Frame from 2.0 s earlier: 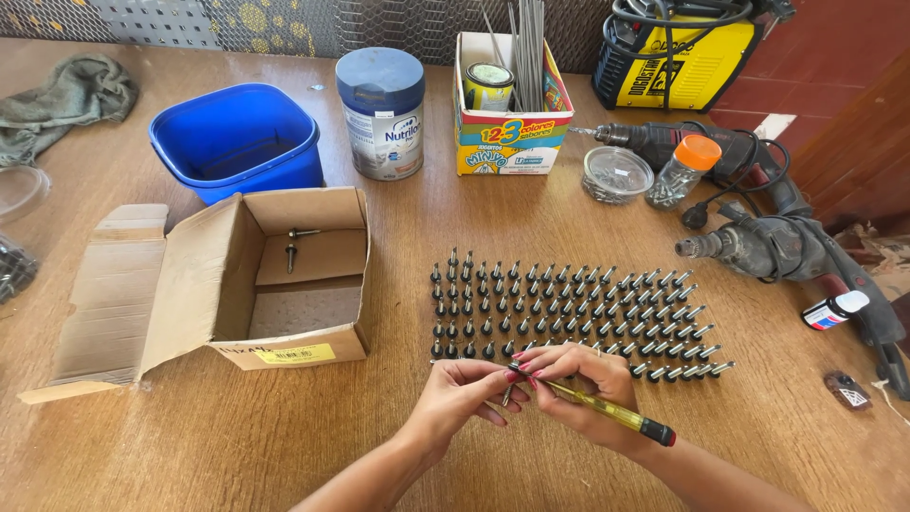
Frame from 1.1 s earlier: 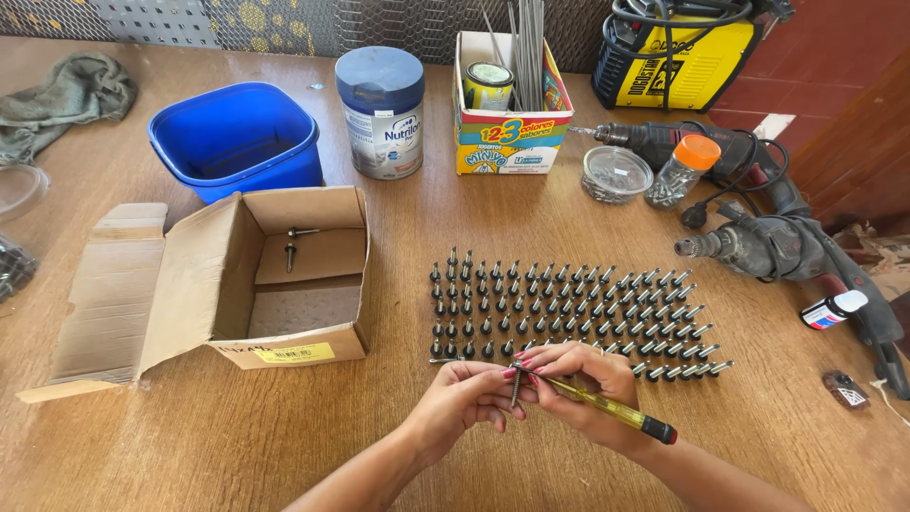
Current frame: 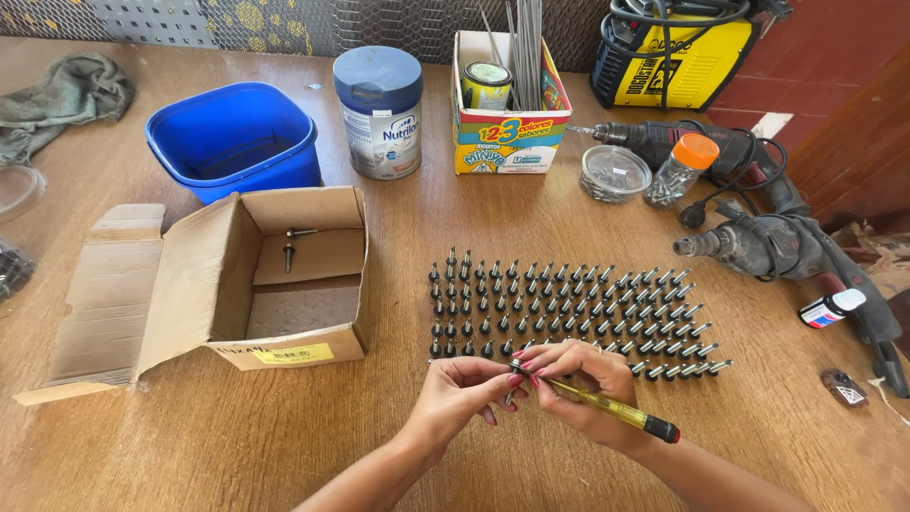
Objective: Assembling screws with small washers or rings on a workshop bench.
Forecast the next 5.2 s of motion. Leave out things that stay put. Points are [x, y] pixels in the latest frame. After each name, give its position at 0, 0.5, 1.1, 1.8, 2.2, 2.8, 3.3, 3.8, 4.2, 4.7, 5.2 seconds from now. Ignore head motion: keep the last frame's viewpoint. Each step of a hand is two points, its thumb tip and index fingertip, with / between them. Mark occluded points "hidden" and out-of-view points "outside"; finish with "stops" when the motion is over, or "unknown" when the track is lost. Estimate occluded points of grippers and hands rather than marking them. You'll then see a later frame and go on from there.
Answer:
left hand: [518, 380]/[520, 377] [510, 374]/[525, 388] [514, 377]/[525, 382] [512, 375]/[529, 386] [514, 376]/[526, 384] [522, 388]/[522, 385] [514, 377]/[522, 382] [520, 383]/[519, 380] [519, 382]/[530, 392] [515, 379]/[525, 383] [518, 382]/[528, 385]

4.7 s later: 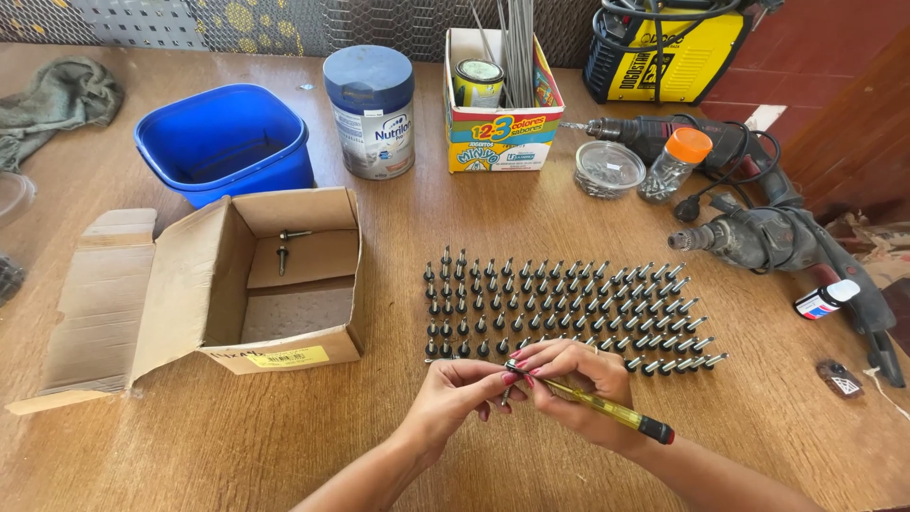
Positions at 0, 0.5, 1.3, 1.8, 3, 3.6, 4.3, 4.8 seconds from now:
metal screw with black washer: [508, 383] [510, 385] [508, 385] [509, 385] [507, 385] [448, 315] [308, 264] [279, 264]
metal screw with black washer: [431, 360] [431, 360] [431, 360] [431, 360] [431, 360] [431, 360] [431, 360] [453, 364]
left hand: [510, 378]/[521, 381] [513, 380]/[523, 383] [513, 379]/[524, 388] [517, 385]/[524, 386] [517, 384]/[525, 385] [458, 325]/[461, 309] [293, 252]/[298, 253] [446, 377]/[445, 372]
right hand: [527, 382]/[541, 383] [528, 383]/[542, 384] [528, 385]/[540, 383] [524, 384]/[540, 385] [523, 386]/[537, 384] [529, 377]/[534, 374] stops

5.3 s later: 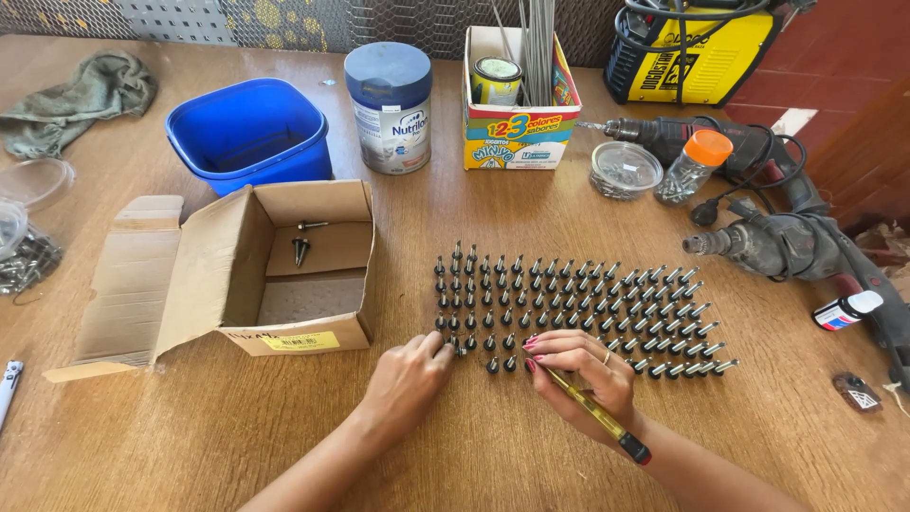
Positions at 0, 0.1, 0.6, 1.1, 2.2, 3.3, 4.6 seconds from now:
yellow screwdriver with black and red cap: [590, 407] [590, 407] [589, 408] [605, 417] [609, 400] stops
metal screw with black washer: [457, 359] [457, 360] [458, 366] [526, 374] [514, 375] stops
left hand: [431, 361]/[442, 355] [432, 359]/[443, 354] [452, 373]/[448, 369] [523, 368]/[517, 376] [517, 363]/[529, 381] [515, 364]/[525, 376] [516, 366]/[523, 372]
right hand: [531, 368]/[536, 362] [530, 368]/[535, 362] [529, 371]/[534, 364] [538, 374]/[544, 373] stops

